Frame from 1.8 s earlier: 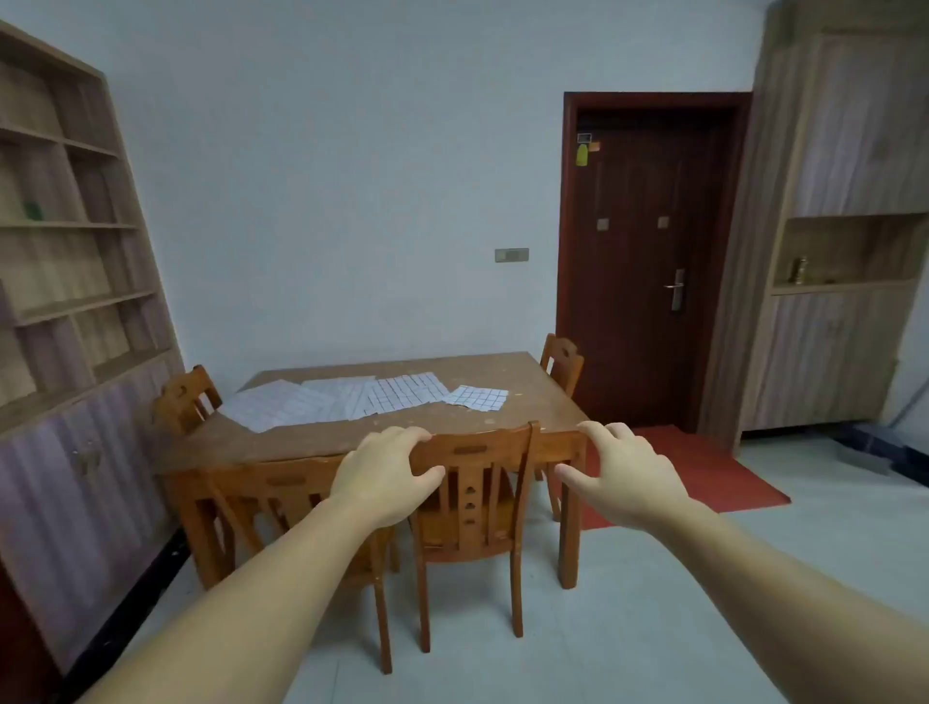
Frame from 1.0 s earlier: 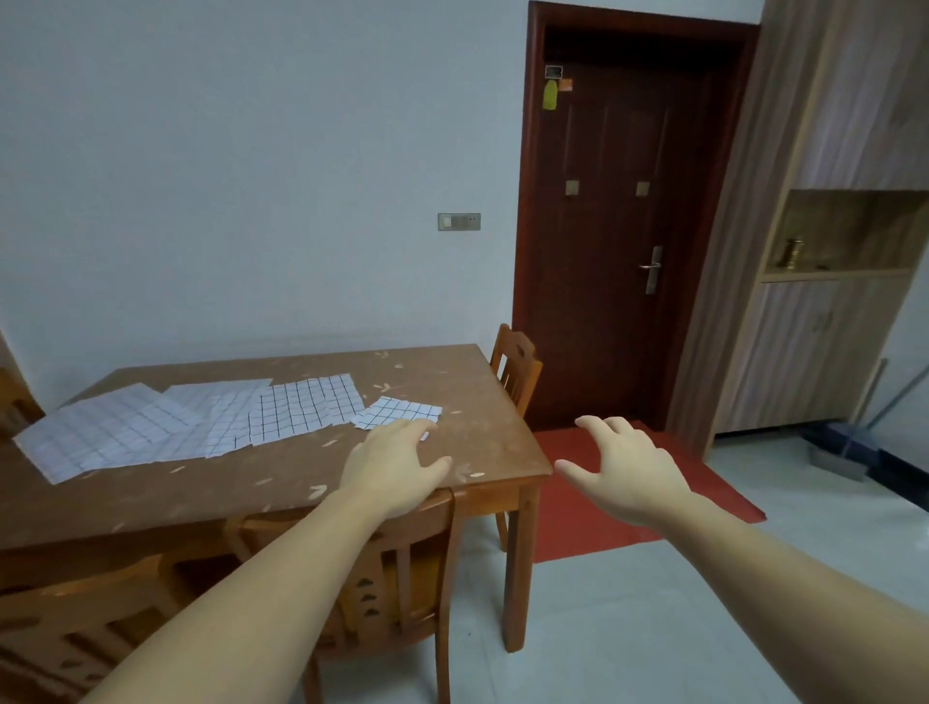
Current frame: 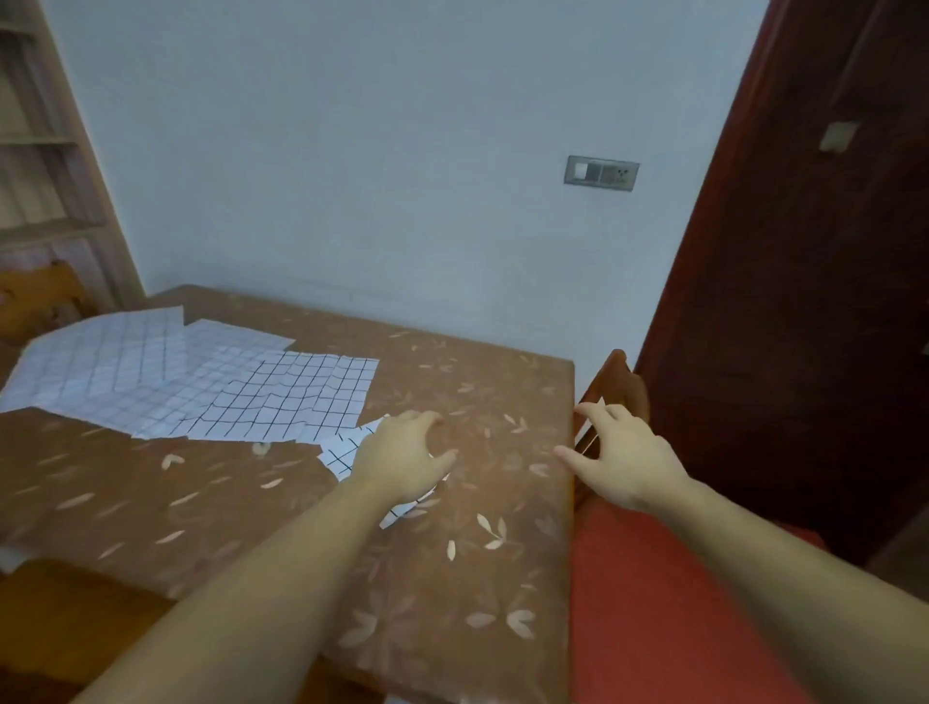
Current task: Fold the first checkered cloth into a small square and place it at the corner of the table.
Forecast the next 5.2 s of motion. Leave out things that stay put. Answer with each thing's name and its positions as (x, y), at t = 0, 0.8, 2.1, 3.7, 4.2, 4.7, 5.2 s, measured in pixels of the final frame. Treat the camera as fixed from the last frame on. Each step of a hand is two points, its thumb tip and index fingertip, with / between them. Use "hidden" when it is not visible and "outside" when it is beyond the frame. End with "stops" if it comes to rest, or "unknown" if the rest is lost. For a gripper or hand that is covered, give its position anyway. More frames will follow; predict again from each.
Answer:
white checkered cloth: (363, 462) (363, 462) (404, 443) (434, 416) (414, 483) (399, 491) (412, 465)
left hand: (457, 445)/(445, 414) (420, 416)/(393, 409) (404, 469)/(406, 477) (400, 373)/(410, 394) (353, 507)/(366, 518) (320, 512)/(327, 520) (364, 452)/(360, 452)
right hand: (554, 440)/(576, 398) (461, 390)/(455, 373) (451, 431)/(443, 430) (453, 359)/(449, 355) (419, 404)/(412, 408) (391, 438)/(391, 441) (372, 448)/(357, 441)

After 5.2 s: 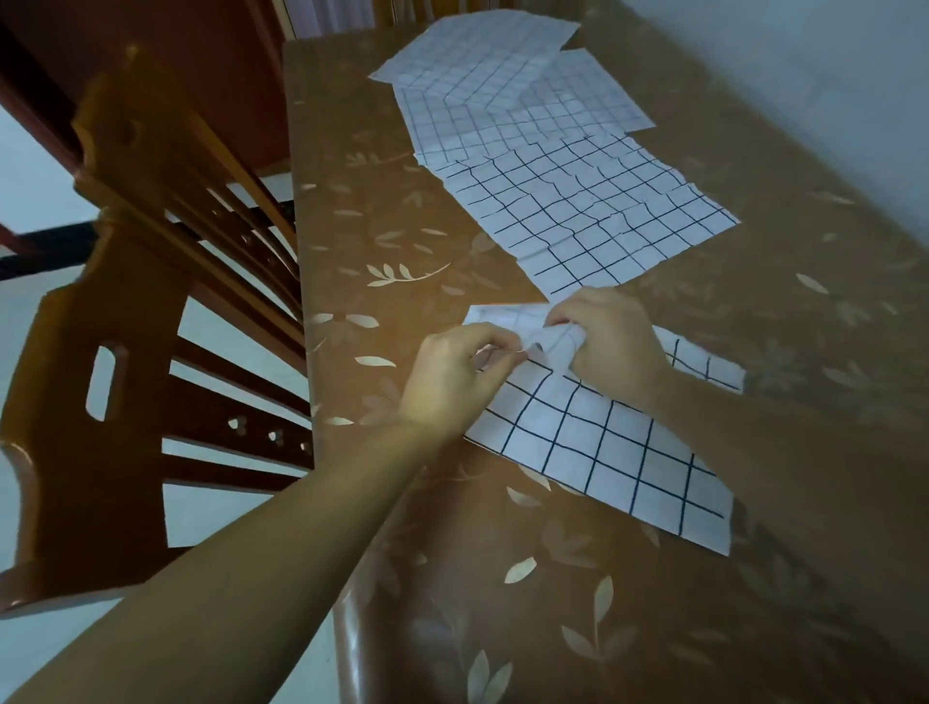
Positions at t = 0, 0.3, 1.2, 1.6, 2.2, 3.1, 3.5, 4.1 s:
white checkered cloth: (595, 421) (596, 431) (536, 535) (545, 648) (566, 656) (510, 557) (536, 538) (541, 518)
left hand: (517, 350)/(514, 346) (499, 405)/(507, 402) (410, 569)/(414, 560) outside/(413, 666) (392, 659)/(409, 648) (363, 546)/(387, 543) (398, 550)/(401, 511) (406, 535)/(377, 465)
right hand: (561, 350)/(548, 325) (533, 409)/(569, 408) (538, 700)/(530, 636) outside outside (683, 591)/(683, 607) (720, 564)/(717, 591) (718, 568)/(732, 598)

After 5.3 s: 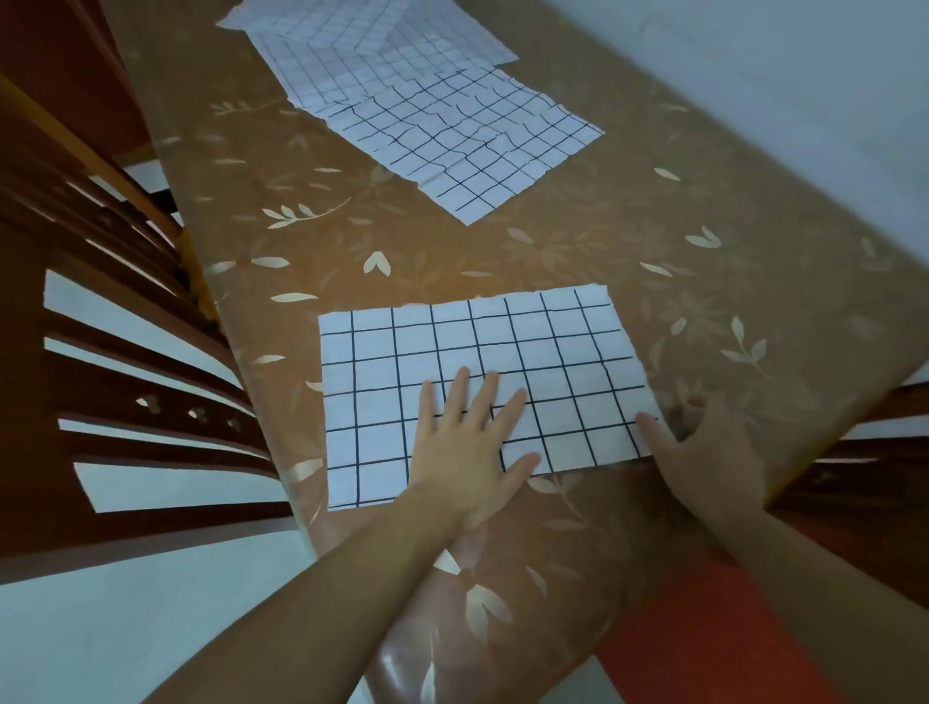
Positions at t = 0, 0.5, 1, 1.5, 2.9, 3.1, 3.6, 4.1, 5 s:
white checkered cloth: (482, 389) (485, 388) (544, 402) (485, 423) (474, 422) (475, 422) (478, 421) (476, 427) (477, 429)
left hand: (536, 448)/(523, 381) (538, 453)/(522, 389) (574, 461)/(578, 414) (476, 418)/(486, 423) (483, 483)/(498, 428) (483, 484)/(498, 427) (487, 484)/(499, 427) (478, 498)/(483, 471) (490, 521)/(470, 508)
right hand: (641, 414)/(691, 406) (634, 423)/(646, 422) (707, 396)/(713, 409) (503, 502)/(497, 477) (557, 493)/(557, 445) (555, 459)/(556, 411) (537, 356)/(536, 317) (576, 522)/(566, 489) (556, 479)/(552, 421)

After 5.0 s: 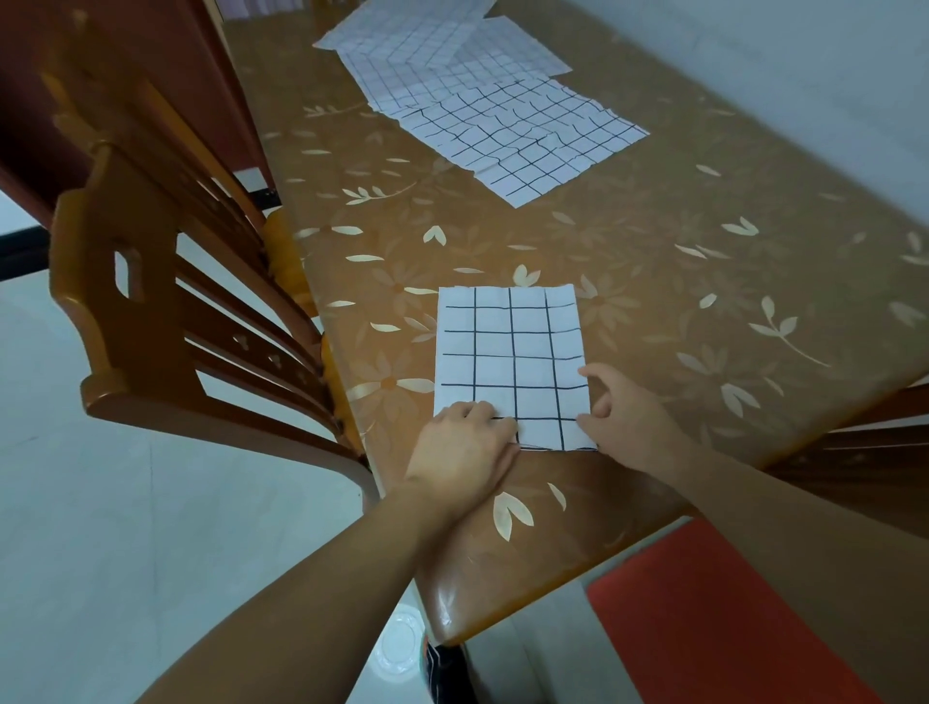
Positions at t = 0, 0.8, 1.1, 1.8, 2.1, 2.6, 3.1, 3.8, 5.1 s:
white checkered cloth: (512, 366) (553, 371) (546, 399) (543, 397) (538, 392) (530, 377) (527, 379) (535, 397) (544, 399)
left hand: (519, 438)/(502, 433) (513, 416)/(509, 426) (515, 395)/(518, 400) (476, 400)/(469, 404) (484, 407)/(470, 355) (464, 383)/(457, 339) (457, 383)/(452, 345) (466, 391)/(463, 352) (511, 443)/(513, 406)
right hand: (580, 415)/(580, 368) (639, 429)/(618, 426) (619, 444)/(609, 433) (604, 404)/(600, 409) (601, 386)/(602, 403) (593, 407)/(592, 411) (590, 404)/(619, 433) (596, 435)/(610, 442) (633, 413)/(647, 433)

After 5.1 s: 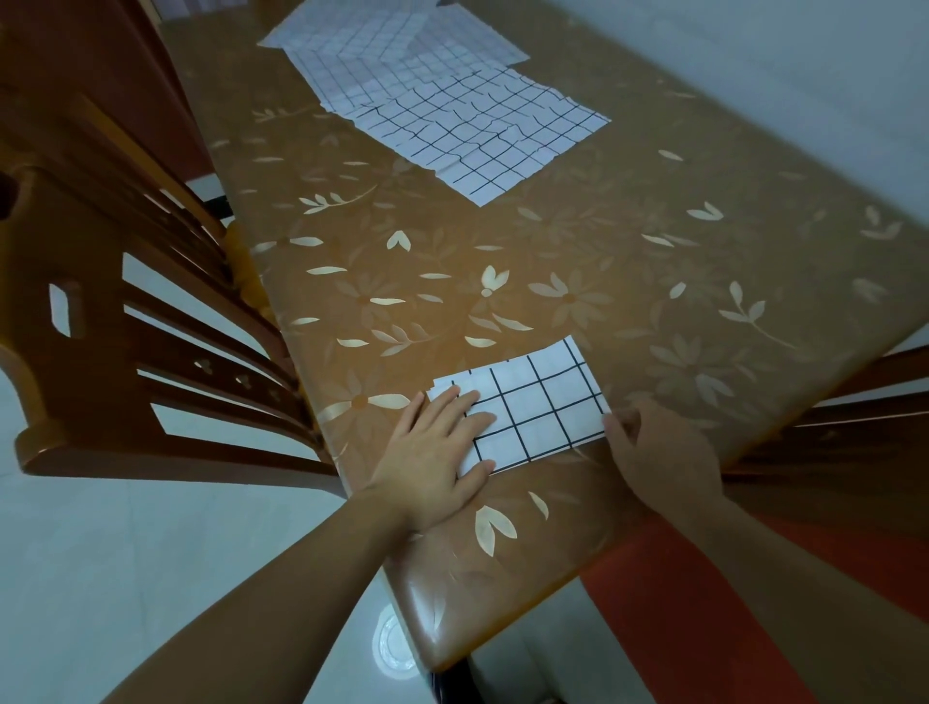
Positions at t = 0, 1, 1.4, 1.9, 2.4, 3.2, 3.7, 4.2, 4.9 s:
white checkered cloth: (520, 406) (545, 390) (548, 441) (560, 427) (586, 454) (556, 457) (547, 463) (548, 463) (558, 462)
left hand: (489, 456)/(489, 415) (526, 400)/(527, 399) (529, 418)/(534, 432) (527, 414)/(528, 403) (587, 443)/(566, 429) (559, 500)/(553, 436) (569, 508)/(551, 440) (543, 484)/(515, 414) (541, 478)/(518, 404)
right hand: (609, 413)/(625, 433) (609, 360)/(596, 365) (602, 439)/(603, 415) (622, 419)/(615, 392) (614, 399)/(602, 397) (613, 428)/(596, 416) (586, 471)/(580, 421) (589, 472)/(582, 421) (601, 465)/(622, 485)

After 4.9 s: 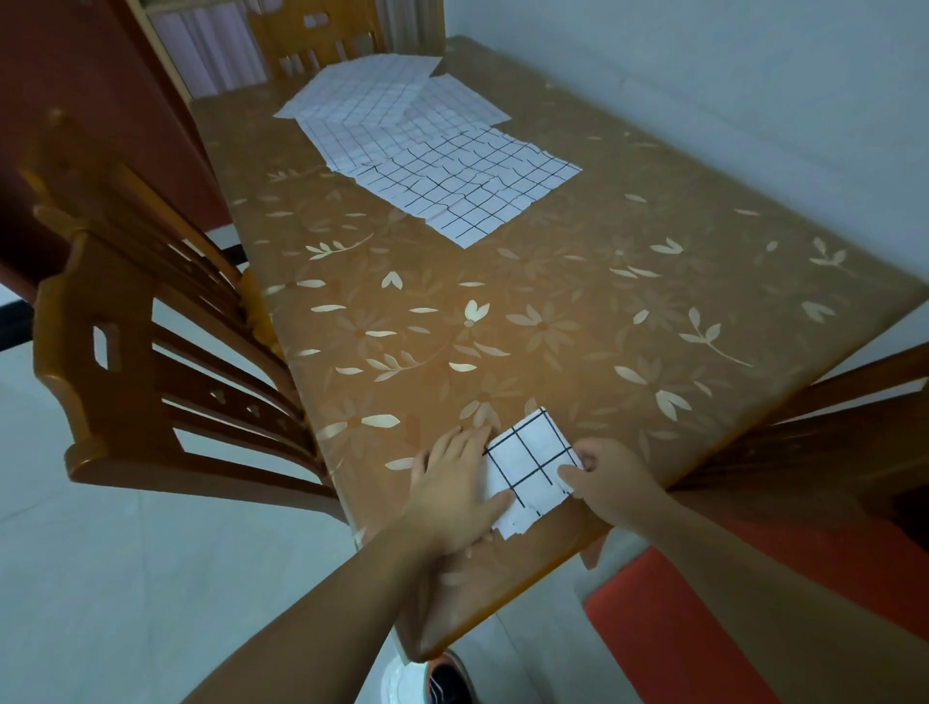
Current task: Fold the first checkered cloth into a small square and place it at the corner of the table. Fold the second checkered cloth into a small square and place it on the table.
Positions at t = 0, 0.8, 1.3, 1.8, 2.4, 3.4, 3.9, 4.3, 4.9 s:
white checkered cloth: (528, 470) (456, 466) (412, 424) (420, 412) (420, 412) (420, 412) (420, 412) hidden hidden
left hand: (512, 484)/(492, 419) (416, 453)/(409, 439) (360, 408)/(371, 405) (330, 384)/(351, 369) (104, 280)/(150, 257) (166, 154)/(196, 141) (205, 108)/(234, 104) (306, 130)/(329, 125) (407, 186)/(415, 168)
right hand: (567, 473)/(584, 488) (520, 481)/(513, 469) (471, 435)/(456, 431) (443, 404)/(452, 392) (236, 303)/(295, 287) (243, 182)/(289, 182) (247, 133)/(284, 135) (348, 152)/(382, 162) (425, 201)/(453, 210)

